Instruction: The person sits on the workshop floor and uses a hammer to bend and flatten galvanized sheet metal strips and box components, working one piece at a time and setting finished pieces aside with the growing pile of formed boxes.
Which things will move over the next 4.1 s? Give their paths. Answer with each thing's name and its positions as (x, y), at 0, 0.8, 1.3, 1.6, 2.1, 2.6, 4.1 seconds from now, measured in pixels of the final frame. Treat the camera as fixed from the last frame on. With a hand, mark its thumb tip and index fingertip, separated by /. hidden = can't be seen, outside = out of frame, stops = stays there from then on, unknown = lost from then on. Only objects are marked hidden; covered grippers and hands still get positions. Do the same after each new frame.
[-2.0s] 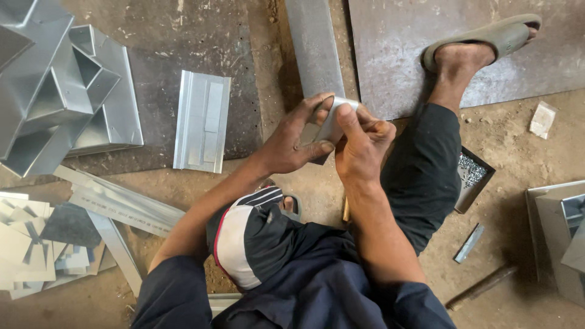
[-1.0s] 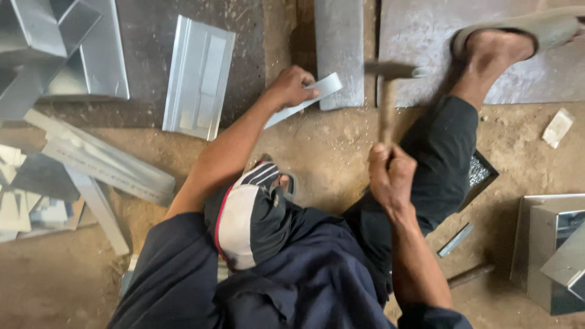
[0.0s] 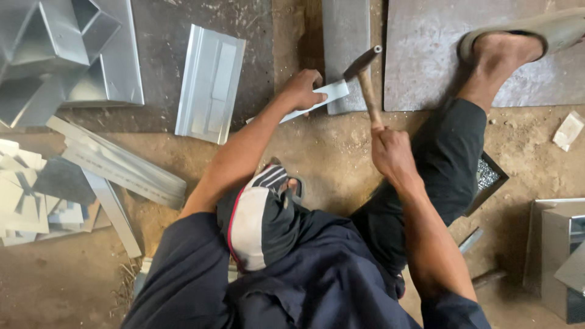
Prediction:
wooden-handled hammer: (369, 96) (375, 114) (376, 141) (375, 142) (373, 143) (373, 142) (369, 148)
folded galvanized metal strip: (302, 106) (304, 96) (198, 67) (205, 75) (216, 67) stops
long plain metal strip: (112, 209) (112, 209) (112, 209) (112, 209) (112, 209) (112, 209) (97, 192)
left hand: (327, 97)/(320, 82) (323, 97)/(314, 88) (195, 67)/(187, 55) (204, 69)/(196, 56) (201, 69)/(187, 54) (189, 75)/(192, 76) (121, 225)/(100, 228)
right hand: (372, 130)/(376, 149) (382, 137)/(378, 158) (355, 148)/(357, 159) (353, 150)/(356, 163) (351, 152)/(354, 166) (349, 152)/(353, 166) (374, 162)/(373, 156)

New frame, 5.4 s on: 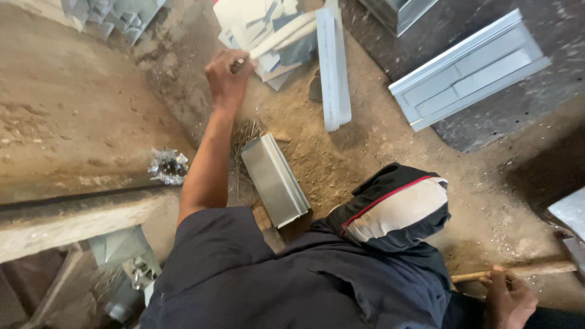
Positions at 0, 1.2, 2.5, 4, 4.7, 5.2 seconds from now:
wooden-handled hammer: (528, 270) (528, 270) (528, 270) (528, 270) (545, 287) outside
long plain metal strip: (285, 35) (276, 51) (281, 57) stops
metal strip with printed lettering: (328, 69) (328, 69) (312, 74) (464, 162) (536, 171) (531, 169)
left hand: (251, 64)/(246, 59) (290, 103)/(279, 98) (326, 128)/(313, 121) (452, 177)/(489, 160) (533, 199)/(574, 180) (528, 191)/(565, 176)
right hand: (498, 265)/(493, 269) (493, 273)/(490, 272) (493, 270)/(491, 271) (514, 213)/(503, 211) (545, 283)/(524, 282) (571, 296)/(545, 298)

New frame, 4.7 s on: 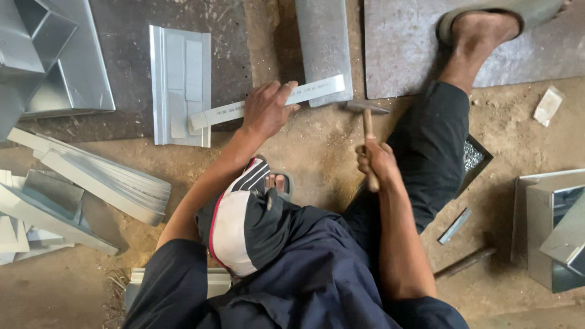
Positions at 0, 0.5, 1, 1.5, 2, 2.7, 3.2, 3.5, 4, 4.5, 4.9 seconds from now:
wooden-handled hammer: (368, 135) (361, 114) (355, 100) (363, 111) (365, 131) (362, 129) (362, 129) (362, 129) (360, 134) (373, 118) (365, 123)
metal strip with printed lettering: (269, 102) (266, 103) (265, 101) (263, 100) (176, 92) (253, 80) (344, 67) (340, 129) (293, 112) stops
left hand: (297, 109)/(294, 80) (290, 109)/(290, 83) (290, 107)/(289, 83) (284, 105)/(278, 82) (176, 84)/(168, 70) (246, 75)/(235, 51) (315, 167)/(338, 97) (333, 151)/(339, 103) (309, 92)/(297, 72) (310, 94)/(298, 86) (315, 92)/(302, 84)
right hand: (360, 138)/(355, 149) (363, 140)/(361, 152) (358, 129)/(361, 147) (361, 142)/(360, 158) (349, 144)/(352, 153) (267, 141)/(265, 131) (321, 140)/(321, 132) (350, 123)/(347, 117) (351, 145)/(358, 146) (386, 135)/(375, 149) (355, 151)/(347, 167)

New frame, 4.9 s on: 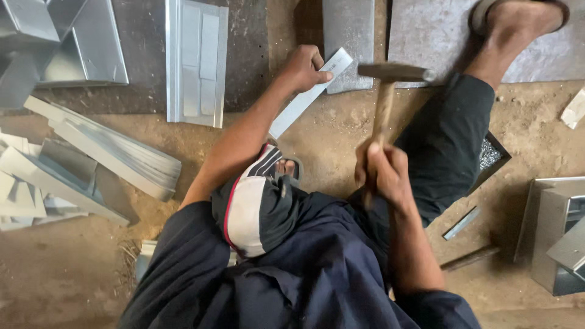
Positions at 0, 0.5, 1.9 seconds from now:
wooden-handled hammer: (383, 114) (368, 86) (400, 82)
left hand: (333, 76)/(320, 67) (330, 77)/(318, 69) (312, 70)/(304, 65)
right hand: (370, 142)/(360, 158) (369, 116)/(371, 131) (393, 109)/(383, 131)

